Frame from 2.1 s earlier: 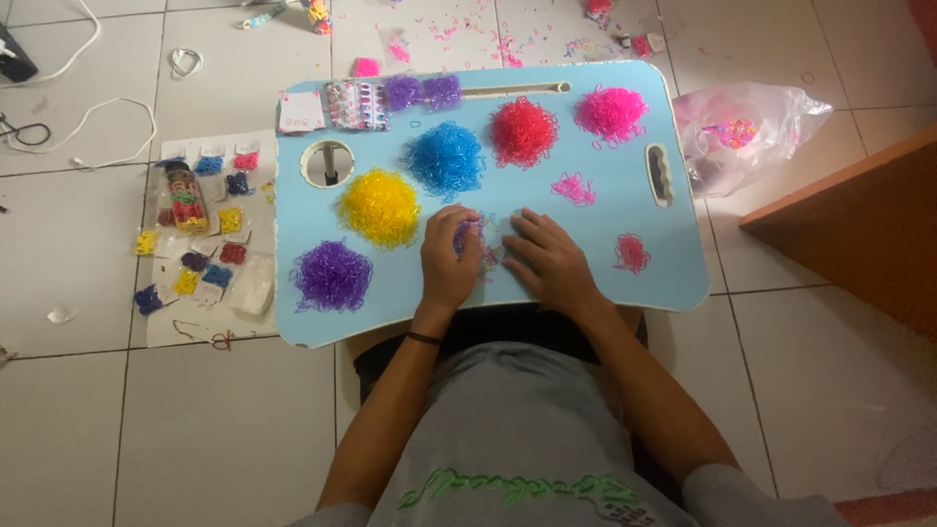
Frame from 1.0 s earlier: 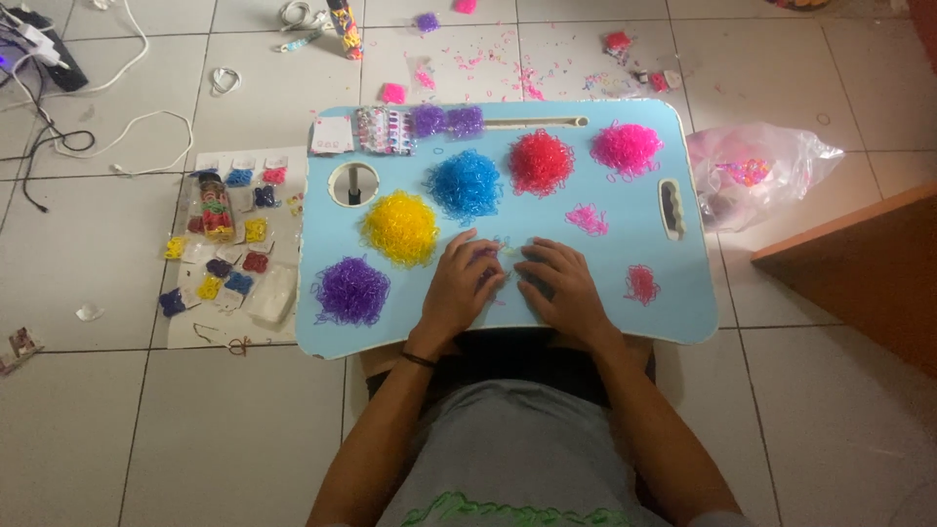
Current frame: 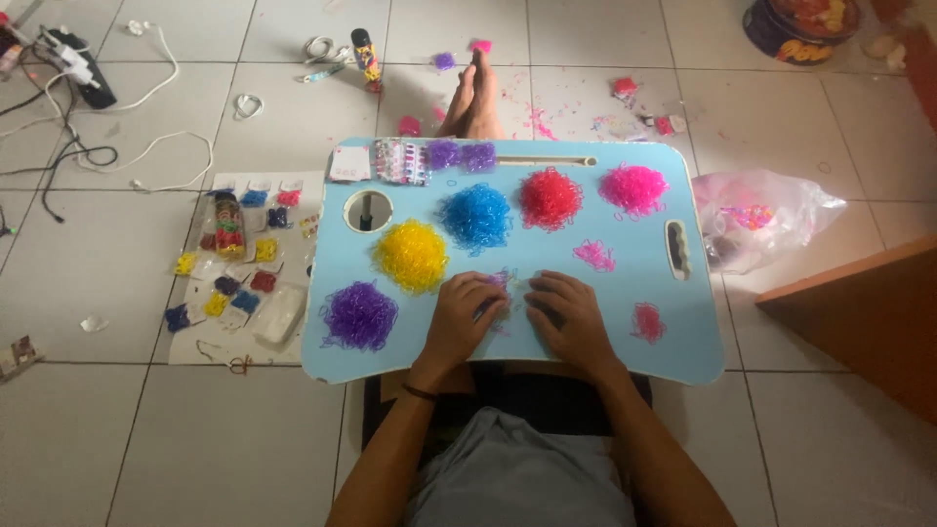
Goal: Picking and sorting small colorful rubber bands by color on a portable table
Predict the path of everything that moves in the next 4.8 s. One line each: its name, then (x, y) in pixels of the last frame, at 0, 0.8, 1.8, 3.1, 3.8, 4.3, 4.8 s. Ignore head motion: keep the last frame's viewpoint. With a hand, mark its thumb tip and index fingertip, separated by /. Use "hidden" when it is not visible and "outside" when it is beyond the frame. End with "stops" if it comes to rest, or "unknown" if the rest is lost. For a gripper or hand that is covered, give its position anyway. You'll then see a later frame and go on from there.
small red rubber band: hidden hidden hidden hidden hidden (516, 309) (570, 291)
right hand: (529, 310)/(526, 300) (531, 310)/(529, 301) (528, 306)/(528, 295) (513, 307)/(516, 305) (517, 313)/(518, 308) (521, 313)/(519, 313) (569, 295)/(570, 291)

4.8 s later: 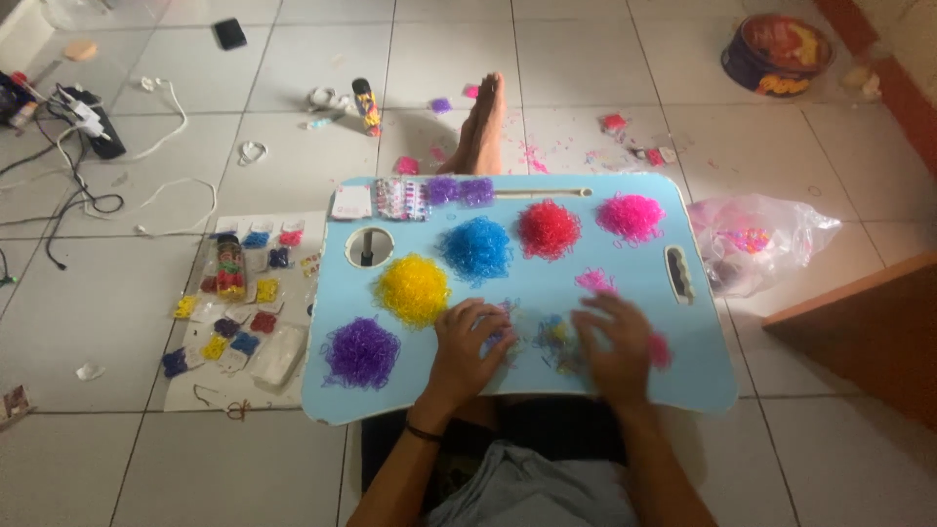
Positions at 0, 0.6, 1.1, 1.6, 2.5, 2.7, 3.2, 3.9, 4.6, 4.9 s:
small red rubber band: (574, 318) (663, 342) hidden hidden hidden hidden hidden hidden hidden hidden
small pink rubber band: hidden hidden hidden hidden (518, 339) (518, 338) (516, 337) (539, 327) hidden hidden
left hand: (512, 336)/(508, 326) (511, 333)/(506, 323) (491, 325)/(500, 319) (508, 334)/(506, 326) (512, 341)/(514, 335) (511, 339)/(512, 333) (511, 340)/(514, 332) (511, 338)/(510, 329) (493, 334)/(500, 336) (504, 355)/(505, 347)
right hand: (574, 322)/(574, 318) (667, 337)/(672, 338) (543, 375)/(563, 323) (525, 348)/(529, 337) (518, 345)/(521, 336) (522, 340)/(524, 338) (523, 340)/(523, 336) (541, 326)/(540, 327) (566, 323)/(561, 313) (532, 342)/(532, 329)

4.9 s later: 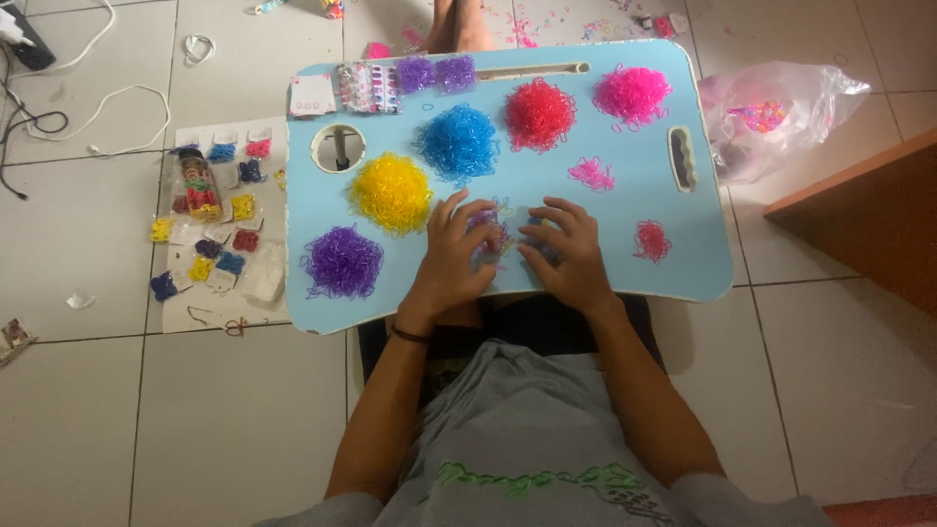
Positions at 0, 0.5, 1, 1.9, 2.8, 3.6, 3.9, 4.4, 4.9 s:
left hand: (493, 258)/(494, 250) (490, 256)/(492, 250) (497, 255)/(497, 248) (496, 239)/(493, 236) (492, 236)/(493, 232) (499, 240)/(495, 234) (504, 246)/(500, 231) (502, 244)/(496, 224) (515, 231)/(514, 217)
right hand: (522, 243)/(521, 229) (503, 267)/(509, 265) (503, 257)/(514, 256) (517, 220)/(522, 187) (516, 227)/(517, 226) (563, 214)/(568, 213) (525, 235)/(527, 228) (515, 236)/(519, 236) (522, 231)/(526, 232)

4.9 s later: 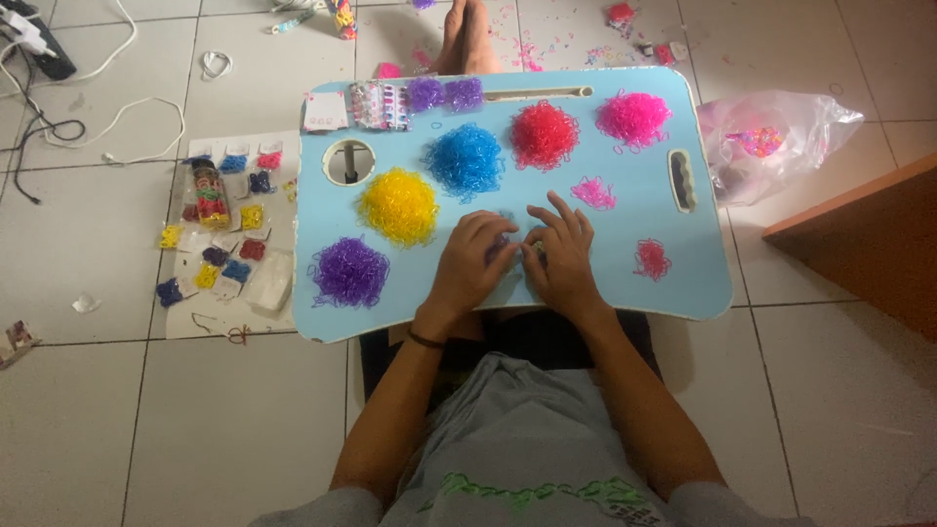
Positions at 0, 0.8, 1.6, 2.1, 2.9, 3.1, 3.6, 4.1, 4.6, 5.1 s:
small pink rubber band: hidden (517, 245) (581, 208) hidden hidden hidden hidden hidden hidden hidden
small pink rubber band: hidden hidden hidden hidden hidden hidden hidden hidden (521, 248) (586, 203)
left hand: (517, 244)/(517, 231) (515, 245)/(514, 239) (507, 245)/(506, 239) (503, 236)/(501, 233) (508, 239)/(508, 228) (510, 239)/(510, 227) (501, 242)/(501, 242) (513, 247)/(508, 248) (516, 245)/(511, 246) (502, 235)/(499, 229)
right hand: (524, 245)/(528, 246) (519, 246)/(523, 249) (581, 209)/(580, 210) (574, 207)/(572, 196) (524, 248)/(520, 237) (521, 248)/(518, 234) (526, 249)/(529, 253) (528, 248)/(527, 245) (524, 246)/(522, 246) (589, 201)/(590, 208)

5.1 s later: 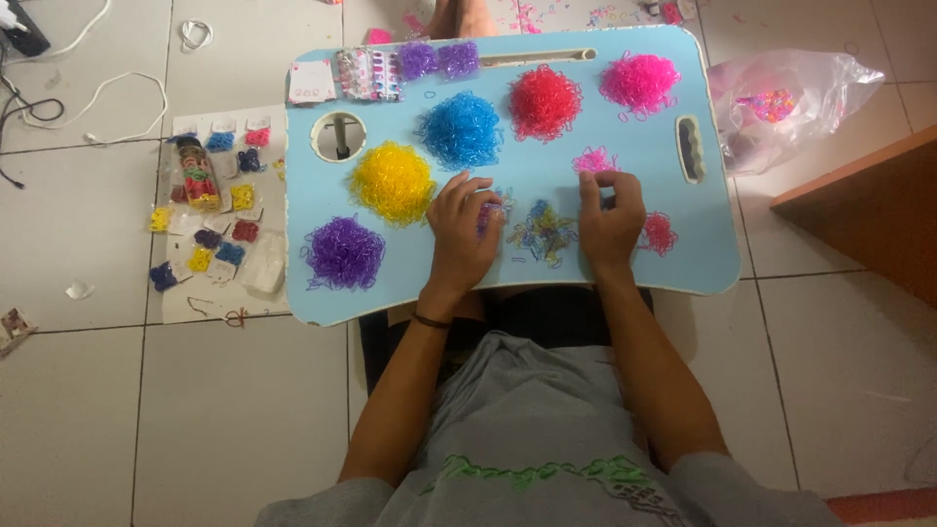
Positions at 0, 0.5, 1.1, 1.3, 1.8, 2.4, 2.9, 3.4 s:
small red rubber band: hidden hidden hidden hidden (521, 220) (597, 200) (669, 223) hidden
left hand: (501, 211)/(497, 204) (517, 228)/(515, 225) (515, 224)/(510, 224) (513, 220)/(511, 219) (514, 219)/(512, 220) (508, 215)/(502, 216) (508, 214)/(505, 211) (502, 208)/(502, 206)
right hand: (592, 173)/(593, 180) (578, 180)/(581, 184) (552, 199)/(553, 197) (524, 225)/(527, 212) (523, 226)/(520, 220) (599, 204)/(604, 202) (672, 223)/(678, 225) (550, 269)/(579, 210)

